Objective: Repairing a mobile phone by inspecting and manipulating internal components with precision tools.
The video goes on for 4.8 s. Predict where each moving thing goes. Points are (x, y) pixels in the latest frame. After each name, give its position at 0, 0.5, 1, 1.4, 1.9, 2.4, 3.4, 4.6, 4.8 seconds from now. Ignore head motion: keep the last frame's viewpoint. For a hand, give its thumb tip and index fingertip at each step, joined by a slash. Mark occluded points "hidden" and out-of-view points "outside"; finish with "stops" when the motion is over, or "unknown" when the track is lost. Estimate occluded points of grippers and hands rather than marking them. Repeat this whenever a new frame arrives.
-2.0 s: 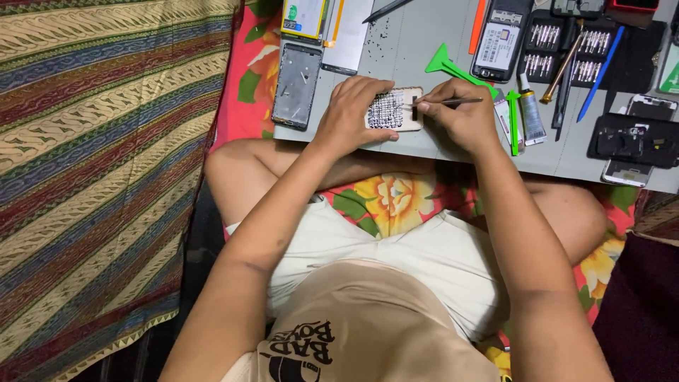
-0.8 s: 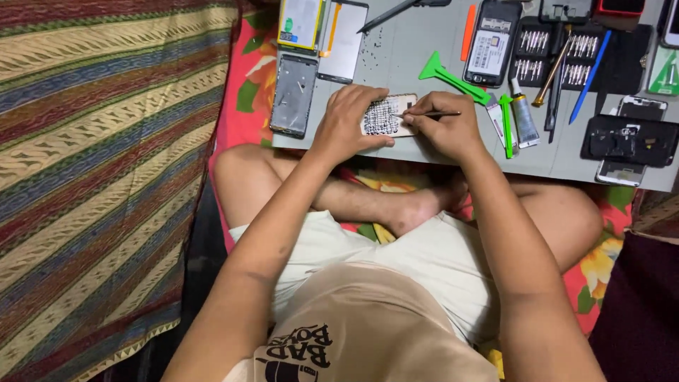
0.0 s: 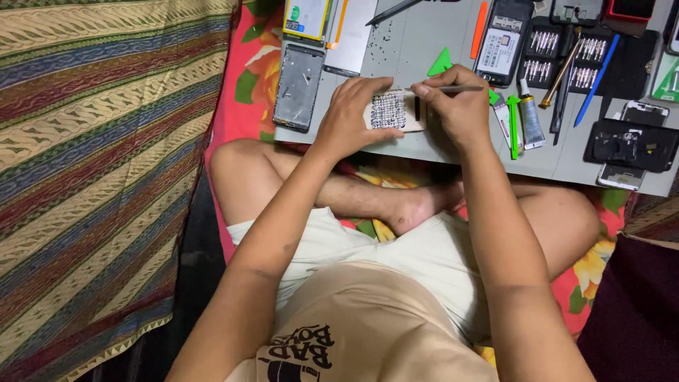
gold phone with black patterned back: (389, 111) (388, 118) (388, 118) (392, 113) (391, 117) (389, 116) (400, 120) (391, 114) (390, 114)
curved metal tweezers: (446, 88) (447, 80) (482, 95) (455, 109) (441, 108) (442, 108) (458, 108) (442, 88) (441, 89)
left hand: (400, 139)/(390, 81) (394, 97)/(392, 90) (377, 65)/(378, 40) (395, 114)/(388, 87) (405, 142)/(393, 94) (404, 141)/(391, 94) (415, 111)/(408, 106) (393, 136)/(382, 87) (394, 137)/(381, 88)
right hand: (418, 91)/(431, 91) (417, 83)/(426, 82) (467, 71)/(465, 85) (429, 110)/(434, 98) (418, 105)/(426, 107) (422, 107)/(425, 112) (436, 104)/(439, 108) (396, 95)/(428, 70) (417, 91)/(425, 77)

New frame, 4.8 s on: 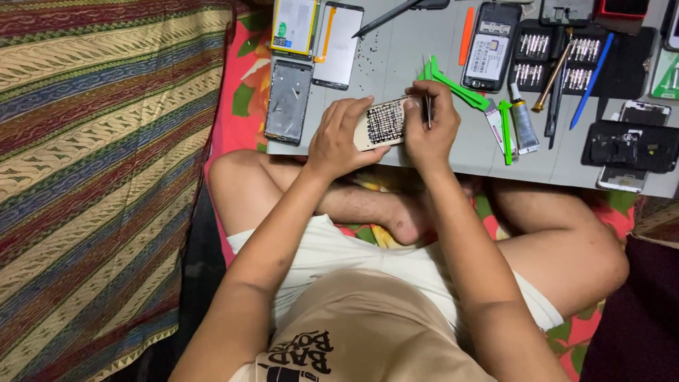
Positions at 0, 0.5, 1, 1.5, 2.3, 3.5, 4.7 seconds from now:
gold phone with black patterned back: (383, 123) (383, 123) (380, 109) (378, 105) (378, 112) (380, 115) (384, 117)
curved metal tweezers: (428, 100) (425, 101) (432, 99) (422, 114) stops
green wide-blade plastic scraper: (453, 86) (453, 86) (453, 86) (453, 86) (423, 94) (410, 114) (416, 105)
left hand: (387, 146)/(372, 97) (388, 145)/(371, 98) (390, 129)/(367, 90) (386, 124)/(361, 88) (384, 136)/(371, 88) (386, 135)/(371, 90) (397, 138)/(380, 102)
right hand: (409, 99)/(416, 85) (410, 101)/(415, 84) (405, 127)/(417, 104) (399, 164)/(411, 118) (442, 105)/(435, 88) (431, 110)/(419, 104) (423, 107)/(421, 111)

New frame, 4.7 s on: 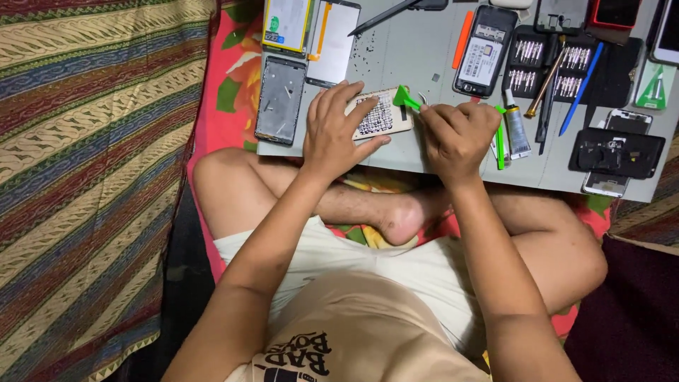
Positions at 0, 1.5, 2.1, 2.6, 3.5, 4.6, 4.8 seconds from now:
curved metal tweezers: (422, 100) (422, 100) hidden hidden (395, 100) stops
green wide-blade plastic scraper: (416, 104) (441, 92) stops
right hand: (421, 105)/(419, 110) (418, 106)/(432, 112) (433, 103)/(441, 112) (453, 110)/(451, 104) (409, 111)/(408, 111) (407, 112)/(410, 117) (410, 113)/(413, 114)

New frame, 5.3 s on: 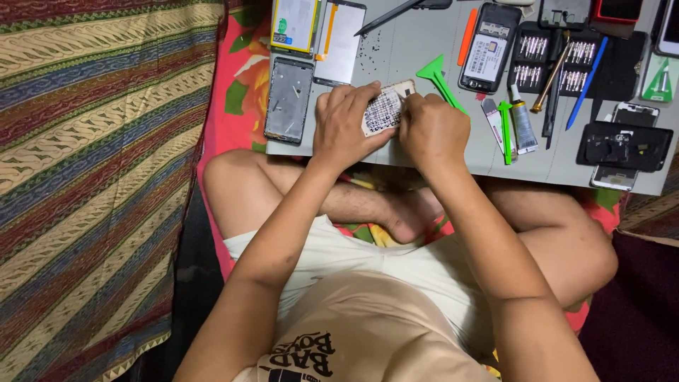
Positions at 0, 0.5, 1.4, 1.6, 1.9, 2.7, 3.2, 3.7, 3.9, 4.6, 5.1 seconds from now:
curved metal tweezers: (401, 98) (452, 117) (429, 101) (423, 111) (428, 112) (420, 130) (412, 133) (418, 128) (423, 115) (429, 99) (432, 102)
right hand: (411, 111)/(414, 114) (447, 122)/(448, 110) (428, 97)/(428, 100) (417, 107)/(421, 108) (426, 109)/(428, 112) (403, 115)/(411, 124) (397, 115)/(405, 127) (400, 116)/(410, 124) (409, 114)/(416, 115) (414, 105)/(421, 105) (413, 109)/(425, 107)

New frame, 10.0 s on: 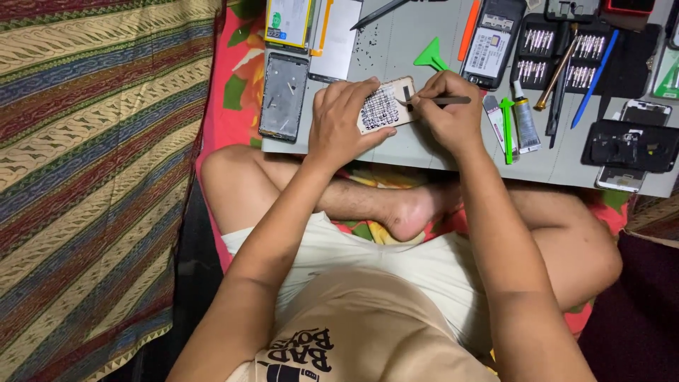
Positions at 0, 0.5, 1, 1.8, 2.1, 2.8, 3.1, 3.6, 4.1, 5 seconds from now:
gold phone with black patterned back: (380, 108) (380, 108) (379, 109) (380, 108) (381, 107) (384, 116) (393, 124) (378, 115) (378, 115) (379, 88)
curved metal tweezers: (437, 101) (436, 105) (436, 103) (437, 103) (434, 103) (432, 112) (444, 115) (442, 104) (443, 81) (432, 98)
left hand: (392, 131)/(376, 81) (395, 130)/(378, 84) (395, 131)/(377, 85) (394, 131)/(378, 85) (395, 130)/(379, 84) (398, 139)/(384, 93) (412, 147)/(397, 103) (415, 235)/(401, 231) (382, 252)/(389, 221) (393, 112)/(384, 83)
right hand: (419, 101)/(433, 105) (413, 103)/(424, 106) (413, 103)/(425, 106) (411, 104)/(422, 106) (411, 104)/(419, 102) (412, 111)/(415, 108) (420, 113)/(421, 110) (421, 104)/(421, 102) (422, 84)/(422, 83) (408, 91)/(414, 87)

